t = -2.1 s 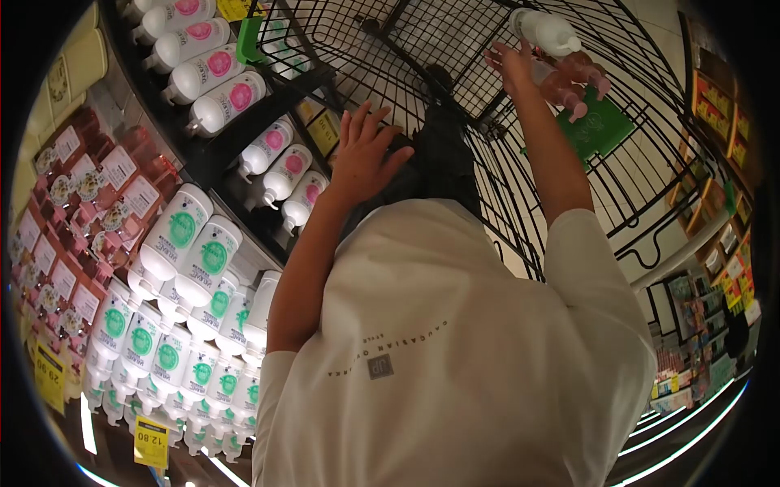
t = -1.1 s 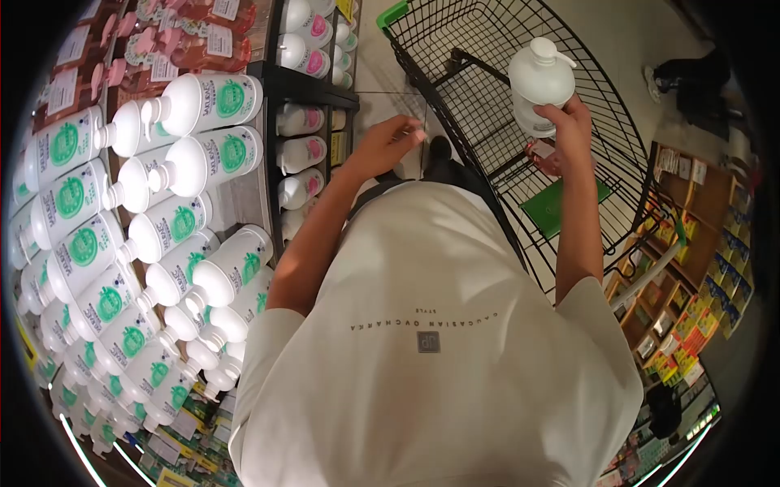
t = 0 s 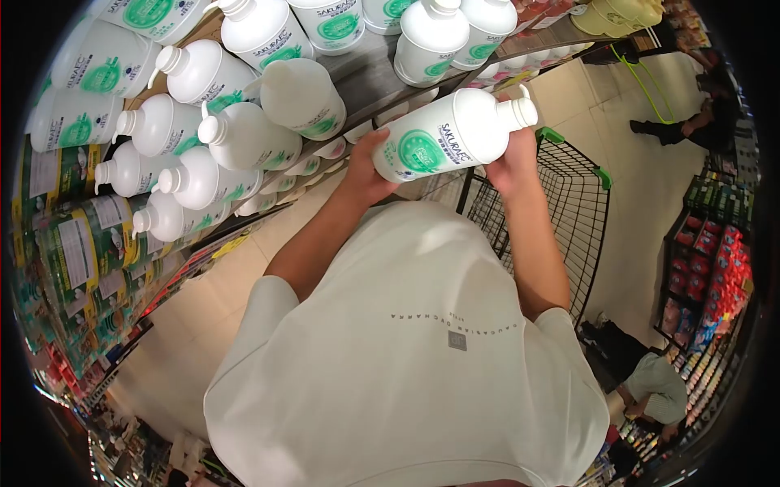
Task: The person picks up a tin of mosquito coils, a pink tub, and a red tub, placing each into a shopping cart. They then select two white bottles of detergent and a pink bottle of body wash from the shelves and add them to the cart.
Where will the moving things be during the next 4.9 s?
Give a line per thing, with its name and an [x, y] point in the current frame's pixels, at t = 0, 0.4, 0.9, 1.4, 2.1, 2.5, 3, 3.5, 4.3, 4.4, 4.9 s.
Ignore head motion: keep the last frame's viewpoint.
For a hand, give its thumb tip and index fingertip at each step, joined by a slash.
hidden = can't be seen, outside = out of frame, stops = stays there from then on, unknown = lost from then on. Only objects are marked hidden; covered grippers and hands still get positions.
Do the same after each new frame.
white pump bottle with green label: [448, 134] [426, 127] [405, 124] [381, 93] [365, 74] [354, 59] [362, 67] stops
black wire shopping cart with green trim: [546, 213] [546, 213] [546, 213] [546, 213] [546, 213] [546, 213] [546, 213] [543, 259] [547, 256] stops
left hand: [385, 127]/[417, 121] [372, 141]/[403, 128] [368, 154]/[393, 122] [359, 139]/[376, 103] [369, 111]/[392, 102] [374, 98]/[387, 87] [427, 128]/[427, 137] [465, 154]/[459, 159] [452, 161]/[444, 164] [452, 163]/[444, 166] [435, 164]/[427, 166]
right hand: [503, 99]/[486, 92] [467, 79]/[449, 74] [408, 71]/[394, 77] [356, 46]/[344, 61] [329, 37]/[356, 46] [335, 27]/[354, 23] [529, 180]/[544, 176] [497, 248]/[498, 254] [509, 226]/[513, 231] [511, 223]/[515, 228] [514, 221]/[520, 223]

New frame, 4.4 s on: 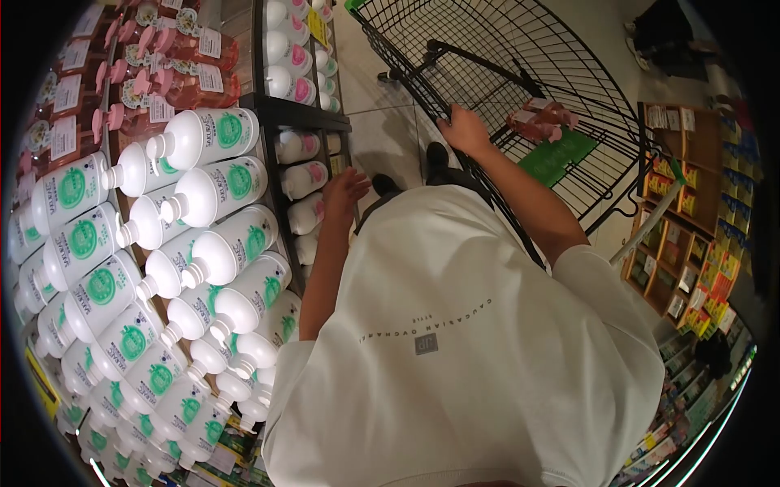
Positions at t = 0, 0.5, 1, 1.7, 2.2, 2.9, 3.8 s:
left hand: [349, 169]/[354, 171] [348, 182]/[351, 184] [352, 182]/[356, 184] [353, 184]/[357, 187] [354, 184]/[357, 187] [354, 183]/[357, 186] [353, 178]/[356, 181]

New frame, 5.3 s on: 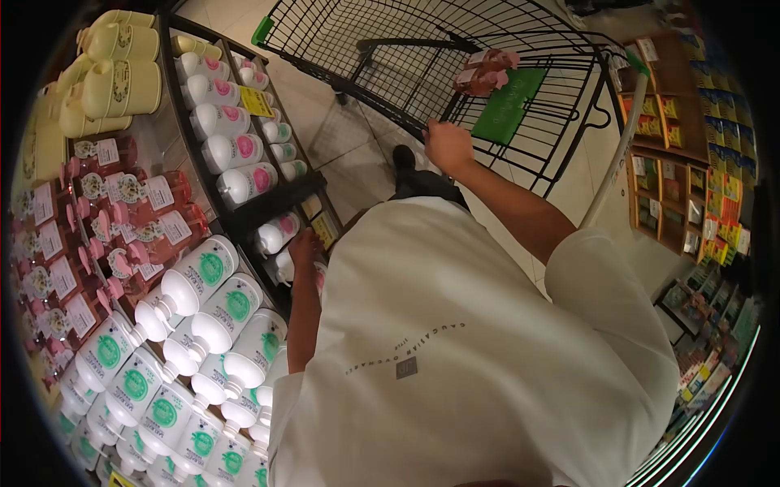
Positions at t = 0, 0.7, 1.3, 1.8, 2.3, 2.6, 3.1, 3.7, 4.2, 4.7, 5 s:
pink body wash pump bottle: [479, 80] [479, 80] [479, 80] [479, 80] [470, 65] [468, 59] outside [233, 66] [178, 123] [138, 169] [133, 169]
black wire shopping cart with green trim: [439, 67] [414, 26] [412, 16] stops
left hand: [309, 228]/[313, 232] [290, 181]/[292, 185] [267, 117]/[269, 122] [263, 136]/[263, 144] [263, 106]/[261, 115] [271, 114]/[268, 122] [256, 69]/[260, 74] [146, 101]/[164, 81] [162, 155]/[158, 152] [165, 156]/[164, 148] [187, 120]/[196, 110]
right hand: [425, 134]/[434, 134] [419, 78]/[427, 77] [421, 34]/[435, 55] [452, 30]/[468, 35] [473, 3]/[468, 12] [462, 0]/[466, 8] outside [131, 25]/[140, 39] [108, 145]/[108, 145] [112, 184]/[106, 191] [163, 46]/[167, 44]

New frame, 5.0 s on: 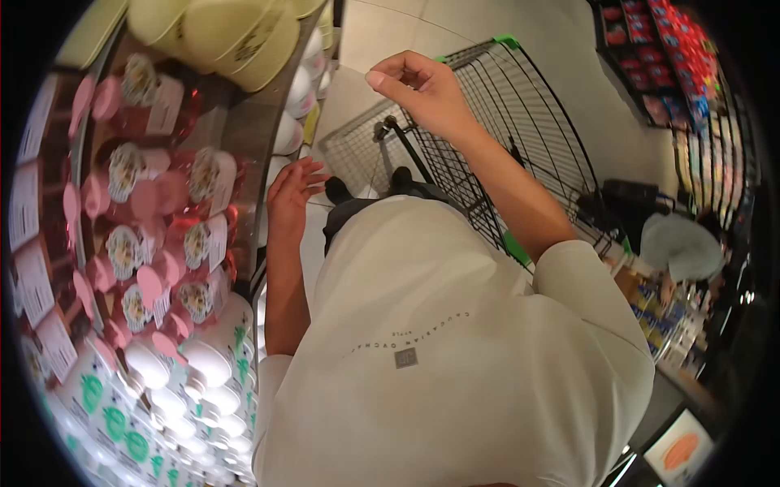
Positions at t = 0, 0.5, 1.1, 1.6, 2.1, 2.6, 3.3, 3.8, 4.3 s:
pink body wash pump bottle: [520, 191] [520, 191] [527, 186] [536, 148] [448, 93] [303, 114] [207, 117] stops
left hand: [296, 169]/[309, 160] [359, 179]/[352, 182] [364, 209]/[351, 208] [422, 144]/[413, 147] [428, 144]/[417, 101] [321, 169]/[300, 140] [270, 129]/[279, 121] [355, 129]/[357, 133] [373, 132]/[371, 137]
right hand: [379, 89]/[377, 80] [523, 192]/[521, 195] [548, 182]/[546, 183] [572, 154]/[575, 149] [551, 56]/[490, 17] [275, 105]/[278, 87] [243, 98]/[233, 44] [501, 187]/[509, 193] [509, 173]/[500, 187]

